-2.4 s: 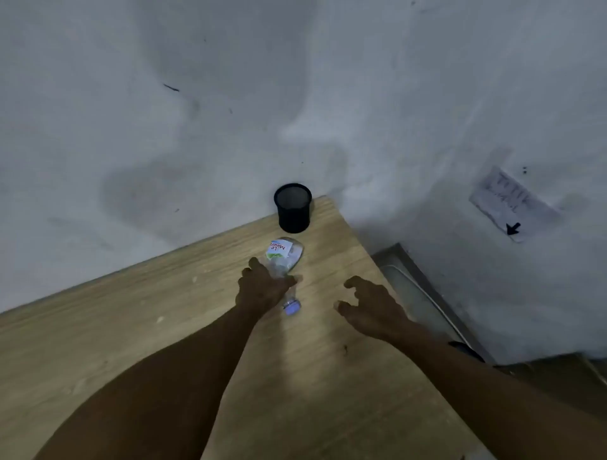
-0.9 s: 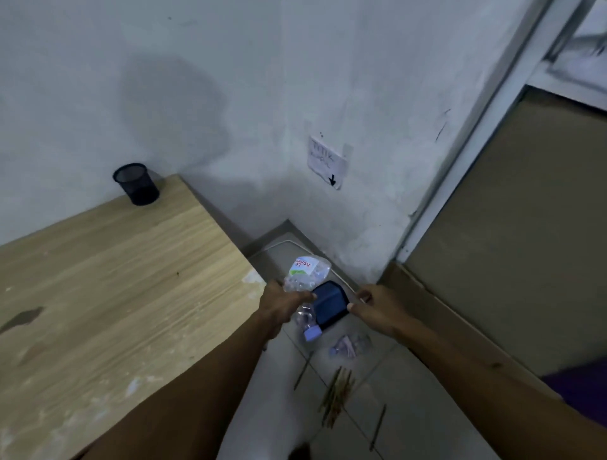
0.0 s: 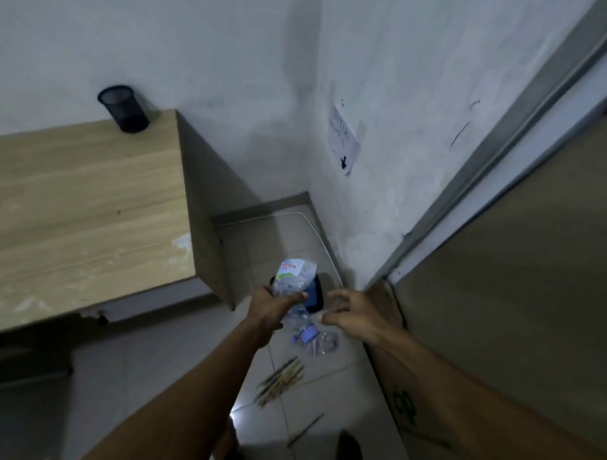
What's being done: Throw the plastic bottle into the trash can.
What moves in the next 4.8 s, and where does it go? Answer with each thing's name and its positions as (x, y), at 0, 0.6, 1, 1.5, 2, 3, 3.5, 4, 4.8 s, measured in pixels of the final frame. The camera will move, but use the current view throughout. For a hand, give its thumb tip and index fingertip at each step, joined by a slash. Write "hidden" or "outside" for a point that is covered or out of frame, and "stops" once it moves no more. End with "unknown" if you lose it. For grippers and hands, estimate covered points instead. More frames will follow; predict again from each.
crushed plastic bottle with white and green label: (296, 292) (312, 310) (301, 312) (308, 319) (300, 311) hidden hidden hidden hidden
clear plastic bottle with red and white label: (321, 343) (321, 343) (321, 343) (321, 343) (321, 343) (311, 342) (310, 339) (312, 328) (297, 307)
blue trash can swing lid: (310, 293) (310, 293) (310, 293) (298, 292) (294, 284) stops
left hand: (307, 294)/(288, 291) (322, 313)/(303, 312) (279, 307)/(274, 297) (286, 300)/(282, 284) stops
right hand: (315, 320)/(326, 296) (314, 340)/(314, 327) (308, 330)/(309, 316) (317, 323)/(317, 317) (304, 305)/(305, 308) (322, 358)/(319, 327) (321, 351)/(320, 329) (317, 326)/(321, 325) (287, 313)/(300, 298)

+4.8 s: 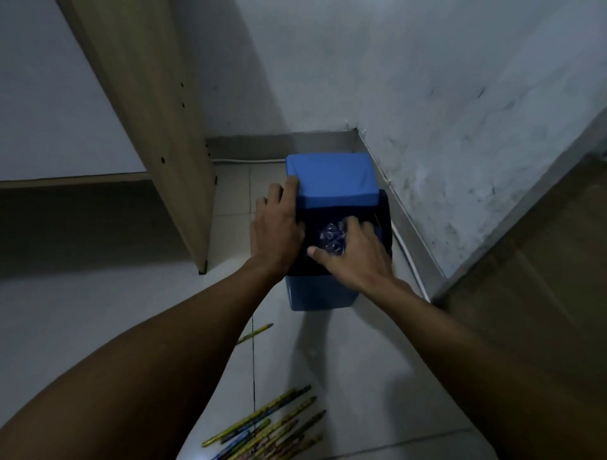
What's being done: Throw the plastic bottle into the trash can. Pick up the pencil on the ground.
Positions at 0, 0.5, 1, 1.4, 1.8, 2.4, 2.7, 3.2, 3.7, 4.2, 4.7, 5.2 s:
clear plastic bottle with red and white label: (333, 238) (343, 253) (343, 253) hidden hidden hidden hidden hidden hidden hidden hidden hidden
blue trash can swing lid: (332, 180) (332, 182) (331, 183) (333, 210) (337, 219) (341, 221) stops
yellow patterned pencil: (249, 336) (249, 336) (249, 336) (249, 336) (249, 336) (249, 336) (242, 341) (226, 341) (176, 386) (222, 382) hidden hidden
left hand: (302, 220)/(293, 181) (305, 223)/(294, 182) (312, 215)/(302, 175) (315, 210)/(302, 189) (315, 212)/(300, 189) (245, 300)/(244, 301) (236, 347)/(233, 335) (217, 355)/(214, 346) (183, 373)/(189, 380) (234, 357)/(240, 364) (205, 362)/(210, 380) (224, 443)/(226, 431)
right hand: (307, 251)/(340, 228) (343, 240)/(352, 218) (359, 253)/(380, 213) (338, 256)/(356, 250) (354, 254)/(376, 236) (326, 373)/(333, 365) (303, 390)/(305, 385) (273, 405)/(269, 393) (280, 399)/(278, 395) (241, 388)/(239, 387) (256, 408)/(251, 415) (283, 409)/(279, 411)

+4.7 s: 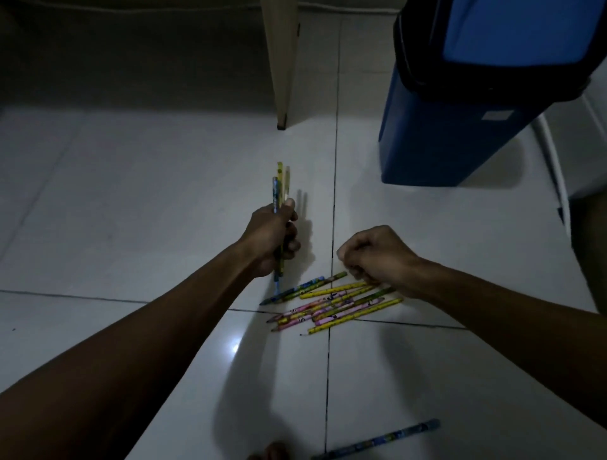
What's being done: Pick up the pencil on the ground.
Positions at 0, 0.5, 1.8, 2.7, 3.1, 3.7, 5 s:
bunch of colorful pencils: (329, 304) (329, 304) (323, 255) (309, 249) (305, 249) (316, 268) (300, 255)
blue patterned pencil: (377, 441) (377, 441) (377, 441) (377, 441) (377, 441) (377, 441) (384, 349)
yellow patterned pencil: (353, 317) (353, 317) (353, 317) (353, 317) (353, 317) (371, 377) hidden
left hand: (291, 200)/(296, 219) (301, 285)/(303, 276) (328, 276)/(322, 289) (346, 243)/(332, 254) (330, 235)/(323, 255) (357, 272)/(346, 292) (331, 239)/(324, 259)
right hand: (342, 257)/(338, 261) (370, 267)/(363, 269) (377, 222)/(367, 240) (328, 262)/(328, 268) (367, 289)/(362, 295) (393, 382)/(386, 366) (401, 367)/(408, 371)

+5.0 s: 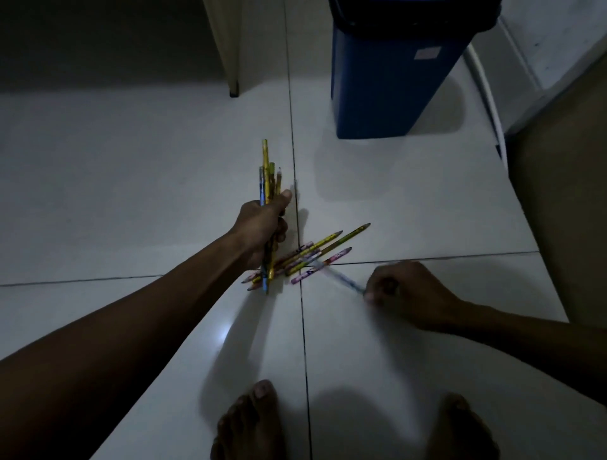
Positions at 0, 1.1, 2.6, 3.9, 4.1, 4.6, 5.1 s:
bunch of colorful pencils: (268, 218) (243, 224) (233, 217) (196, 224) (204, 216) (245, 164) hidden
blue patterned pencil: (349, 283) (249, 234) hidden hidden hidden hidden hidden
small bunch of pink and yellow pencils: (305, 260) (305, 260) (305, 260) (281, 260) (298, 224) (330, 140) hidden
left hand: (290, 190)/(286, 210) (260, 209)/(262, 212) (252, 193)/(260, 205) (212, 200)/(220, 209) (223, 194)/(230, 203) (273, 144)/(273, 150) unknown
right hand: (364, 295)/(371, 298) (355, 239)/(350, 236) (319, 269)/(316, 266) (305, 255)/(293, 254) (299, 232)/(305, 236) (327, 156)/(305, 145) unknown

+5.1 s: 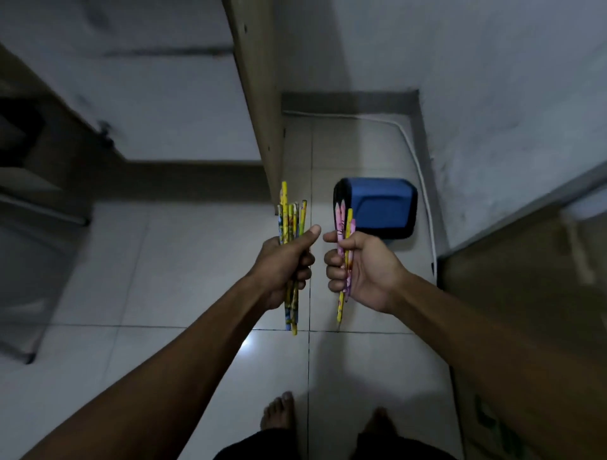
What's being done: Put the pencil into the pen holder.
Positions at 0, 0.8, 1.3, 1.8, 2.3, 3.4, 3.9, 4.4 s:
bunch of colorful pencils: (290, 256) hidden hidden outside outside outside outside outside
small bunch of pink and yellow pencils: (345, 258) hidden hidden hidden outside hidden hidden hidden

